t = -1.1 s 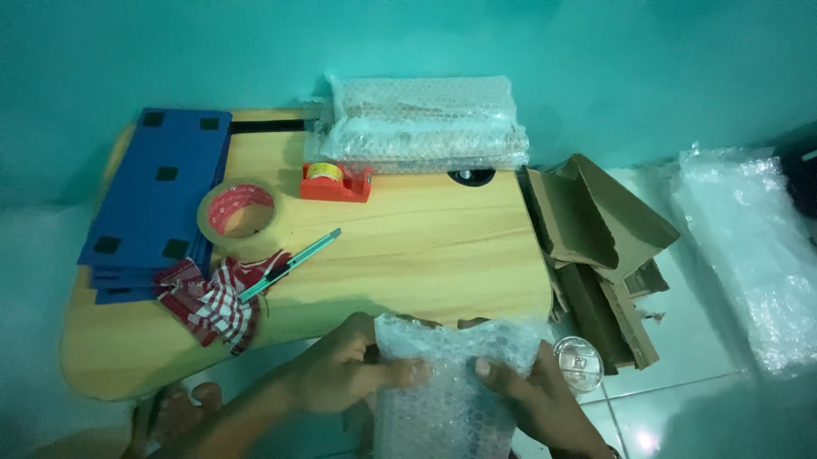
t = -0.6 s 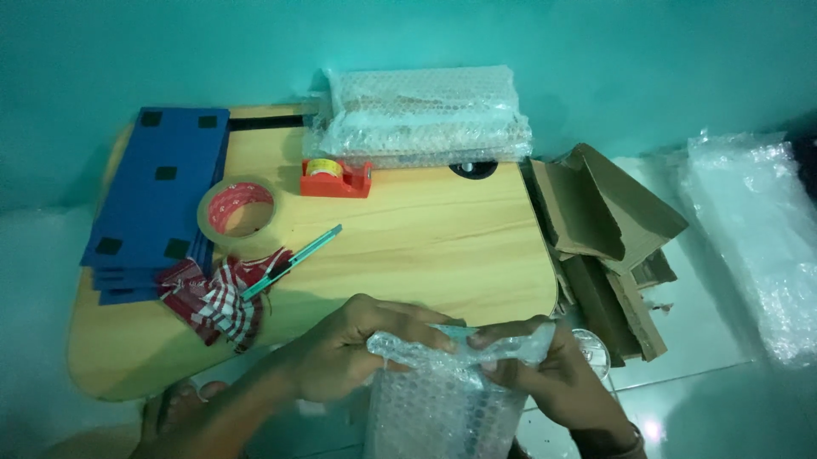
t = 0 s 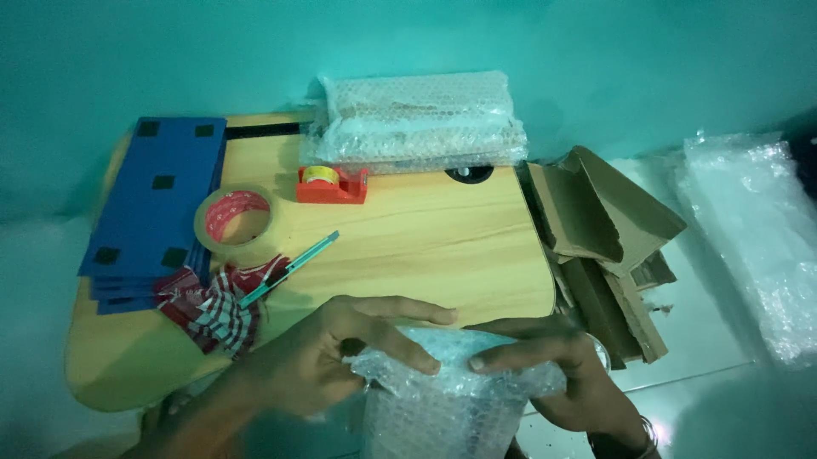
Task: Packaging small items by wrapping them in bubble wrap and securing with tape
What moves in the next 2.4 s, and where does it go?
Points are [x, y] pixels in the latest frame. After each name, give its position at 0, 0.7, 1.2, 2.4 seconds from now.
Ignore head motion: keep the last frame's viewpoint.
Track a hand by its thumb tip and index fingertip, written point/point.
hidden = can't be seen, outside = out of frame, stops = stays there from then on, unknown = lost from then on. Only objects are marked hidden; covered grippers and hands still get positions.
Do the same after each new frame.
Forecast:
bubble-wrapped package: [447, 398] [433, 371] [415, 368] [423, 341]
left hand: [377, 386]/[431, 372] [412, 323]/[426, 296] [400, 302]/[410, 279] [410, 235]/[428, 236]
right hand: [529, 391]/[488, 372] [495, 367]/[476, 339] [467, 320]/[455, 267] [458, 264]/[438, 259]

